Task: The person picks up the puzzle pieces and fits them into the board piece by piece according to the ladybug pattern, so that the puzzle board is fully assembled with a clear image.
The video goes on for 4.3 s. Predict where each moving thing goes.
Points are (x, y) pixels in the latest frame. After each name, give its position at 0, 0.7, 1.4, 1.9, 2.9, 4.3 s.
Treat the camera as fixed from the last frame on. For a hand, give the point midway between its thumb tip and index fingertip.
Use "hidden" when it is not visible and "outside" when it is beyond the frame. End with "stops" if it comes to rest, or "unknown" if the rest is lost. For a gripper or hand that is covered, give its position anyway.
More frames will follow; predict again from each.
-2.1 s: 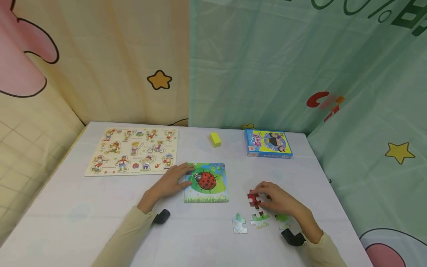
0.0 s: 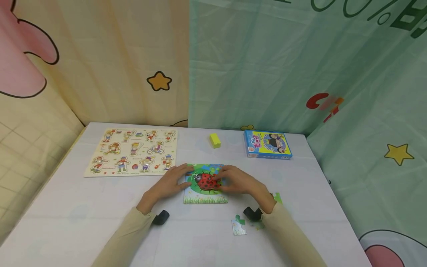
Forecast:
red spotted puzzle piece: (214, 182) (207, 181) stops
right hand: (215, 186) (206, 184) (205, 186) (204, 186) (210, 185) (274, 199)

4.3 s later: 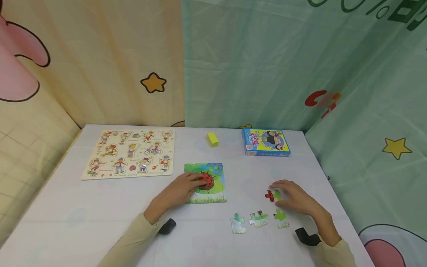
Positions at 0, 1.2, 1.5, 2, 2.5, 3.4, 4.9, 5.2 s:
red and green puzzle piece: (274, 196) (273, 194) (271, 192) (261, 187) (244, 184) (215, 180) stops
right hand: (272, 197) (273, 195) (272, 194) (262, 191) (245, 187) (216, 182) stops

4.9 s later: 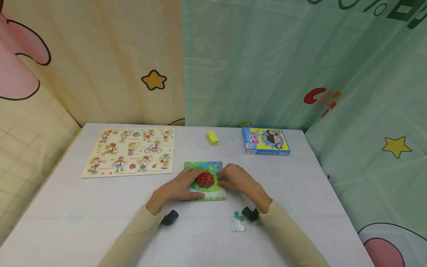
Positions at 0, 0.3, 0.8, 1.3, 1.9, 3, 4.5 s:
pale blue and green corner puzzle piece: (238, 222) (238, 222) (238, 222) (238, 222) (237, 222) (221, 205) (191, 191)
left hand: (204, 184) (197, 186) (190, 185) stops
right hand: (216, 183) (216, 180) (219, 185) (230, 215) (235, 227) (219, 208) (191, 192)

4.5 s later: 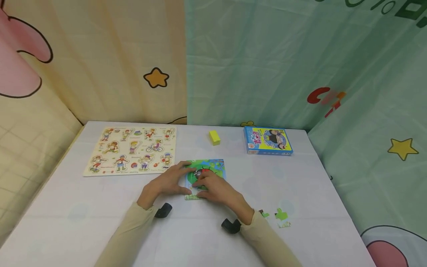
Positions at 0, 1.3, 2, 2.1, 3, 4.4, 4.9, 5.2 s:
grass puzzle piece with black marks: (264, 214) (264, 214) (264, 214) (264, 214) (264, 214) (255, 215) (245, 200) (234, 195)
left hand: (192, 182) (189, 191) stops
right hand: (192, 192) (195, 191) (203, 198) (207, 199) (252, 218) (252, 217) (242, 204) (232, 198)

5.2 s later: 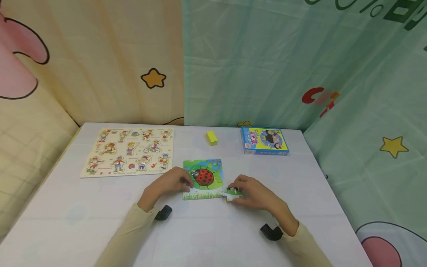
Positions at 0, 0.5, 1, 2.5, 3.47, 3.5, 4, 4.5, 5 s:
grass puzzle piece with black marks: (232, 194) (214, 188) (205, 189) stops
left hand: (189, 192) (189, 191) (189, 191) (197, 203) stops
right hand: (229, 197) (212, 189) (202, 190) (202, 192) (206, 195) (206, 195) (221, 193) (252, 206) (269, 216)

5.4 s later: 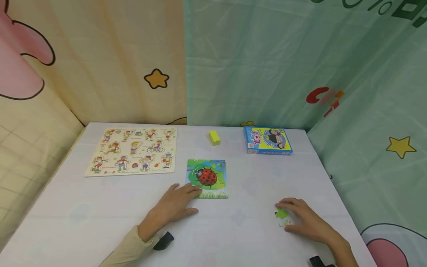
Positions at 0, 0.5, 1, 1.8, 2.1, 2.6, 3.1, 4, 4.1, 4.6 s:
lime green and white corner puzzle piece: (283, 217) (281, 216) (271, 210) (239, 193) (226, 190) (221, 190) stops
right hand: (279, 218) (279, 217) (268, 214) (236, 196) (224, 193) (218, 191) stops

